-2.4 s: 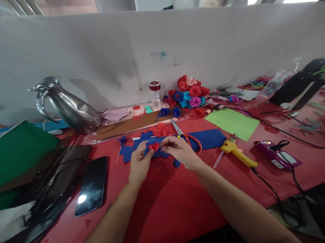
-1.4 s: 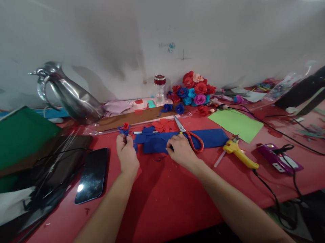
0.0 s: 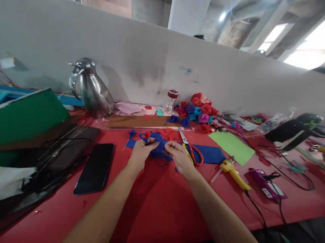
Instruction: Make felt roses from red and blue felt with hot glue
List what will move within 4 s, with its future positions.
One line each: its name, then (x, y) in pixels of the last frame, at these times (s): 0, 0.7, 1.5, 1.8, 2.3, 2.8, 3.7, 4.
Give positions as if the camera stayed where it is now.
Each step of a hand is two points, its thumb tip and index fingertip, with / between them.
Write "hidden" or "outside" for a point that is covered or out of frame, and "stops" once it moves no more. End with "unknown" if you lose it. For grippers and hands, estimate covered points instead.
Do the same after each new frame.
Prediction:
red and blue felt rose: (146, 136) (156, 148) (146, 137) (157, 141) (163, 144) (172, 151) (175, 153) (176, 155)
small blue felt petal: (161, 143) (164, 144) (167, 153) (168, 156) (171, 162) (170, 172) stops
yellow hot glue gun: (233, 173) (233, 173) (233, 173) (233, 173) (232, 168) (242, 171) (211, 186) (192, 184)
left hand: (163, 141)/(157, 144) (161, 145)/(162, 144) (162, 143)/(159, 144) (168, 149)/(165, 150) (171, 156)/(168, 155) (171, 166)/(169, 166) stops
right hand: (164, 145)/(165, 147) (167, 147)/(166, 147) (187, 140)/(185, 143) (227, 167)/(224, 166) (236, 178)/(235, 165) (231, 176)/(233, 172) (210, 201)/(208, 199) (189, 196)/(193, 201)

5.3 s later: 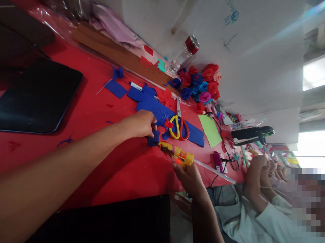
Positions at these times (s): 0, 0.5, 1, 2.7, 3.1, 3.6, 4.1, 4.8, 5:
red and blue felt rose: (167, 125) (167, 124) (166, 124) (167, 124) (163, 123) (162, 125) (158, 115) (161, 99) (164, 101)
small blue felt petal: (153, 139) (153, 139) (153, 139) (154, 139) (154, 137) (153, 136) (156, 128) (168, 114) (175, 111)
yellow hot glue gun: hidden (181, 155) hidden hidden (208, 136) (201, 128) (202, 133) stops
left hand: (151, 137)/(152, 134) (151, 136)/(153, 134) (150, 136)/(153, 133) (151, 135)/(152, 133) (152, 133)/(151, 133) (151, 132)/(149, 132) (155, 126)/(153, 126) (163, 107)/(158, 108) (163, 106)/(159, 112)

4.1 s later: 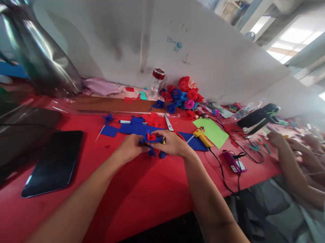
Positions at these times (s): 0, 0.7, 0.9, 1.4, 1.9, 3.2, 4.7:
red and blue felt rose: (150, 138) (145, 125) (148, 127) (151, 135) (152, 130) stops
small blue felt petal: (152, 151) (158, 135) (162, 130) (163, 127) (162, 128) (159, 132) (157, 133)
left hand: (150, 148)/(150, 149) (149, 132)/(147, 133) (148, 131)/(148, 136) (152, 139)/(151, 139) (157, 139)/(152, 140) (158, 140)/(153, 141) (156, 139)/(154, 140)
right hand: (152, 143)/(149, 137) (160, 131)/(157, 135) (165, 126)/(162, 128) (166, 123)/(164, 127) (166, 124)/(162, 127) (160, 126)/(157, 128) (155, 136)/(154, 135)

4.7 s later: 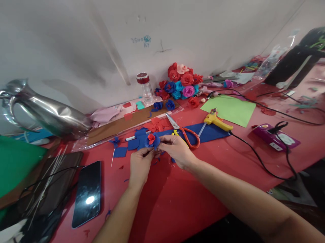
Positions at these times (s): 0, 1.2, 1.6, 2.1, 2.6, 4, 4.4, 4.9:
left hand: (159, 147)/(160, 148) (156, 148)/(159, 148) (155, 147)/(157, 147) (156, 149)/(160, 151) (156, 149)/(159, 149) (155, 151)/(159, 150) (153, 146)/(152, 141) (149, 146)/(149, 143)

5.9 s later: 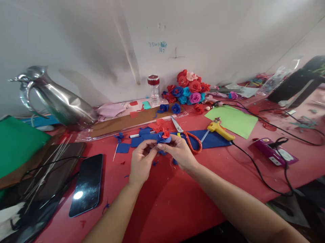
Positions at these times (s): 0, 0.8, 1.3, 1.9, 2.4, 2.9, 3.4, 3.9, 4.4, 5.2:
red and blue felt rose: (164, 137) (166, 140) (163, 140) (162, 141) (161, 142) (153, 143) (156, 140) (158, 140) (154, 139) (154, 138)
right hand: (155, 147)/(160, 143) (157, 150)/(162, 144) (167, 143)/(165, 138) (164, 142)/(165, 138) (163, 143)/(163, 137) (166, 141)/(164, 137) (161, 143)/(163, 145) (162, 144)/(163, 146) (157, 148)/(159, 146) (155, 149)/(157, 152)

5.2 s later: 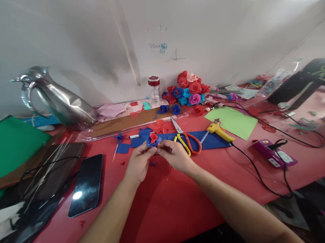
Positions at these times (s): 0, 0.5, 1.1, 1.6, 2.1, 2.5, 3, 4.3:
red and blue felt rose: (154, 139) (156, 144) (155, 140) (155, 148) (156, 148) (153, 144) (150, 138) (153, 138)
right hand: (155, 150)/(156, 153) (159, 149)/(159, 153) (157, 150)/(157, 153) (162, 151)/(156, 151) (162, 151)/(157, 153) (159, 150)/(157, 154) (157, 150)/(155, 153) (156, 151)/(155, 154)

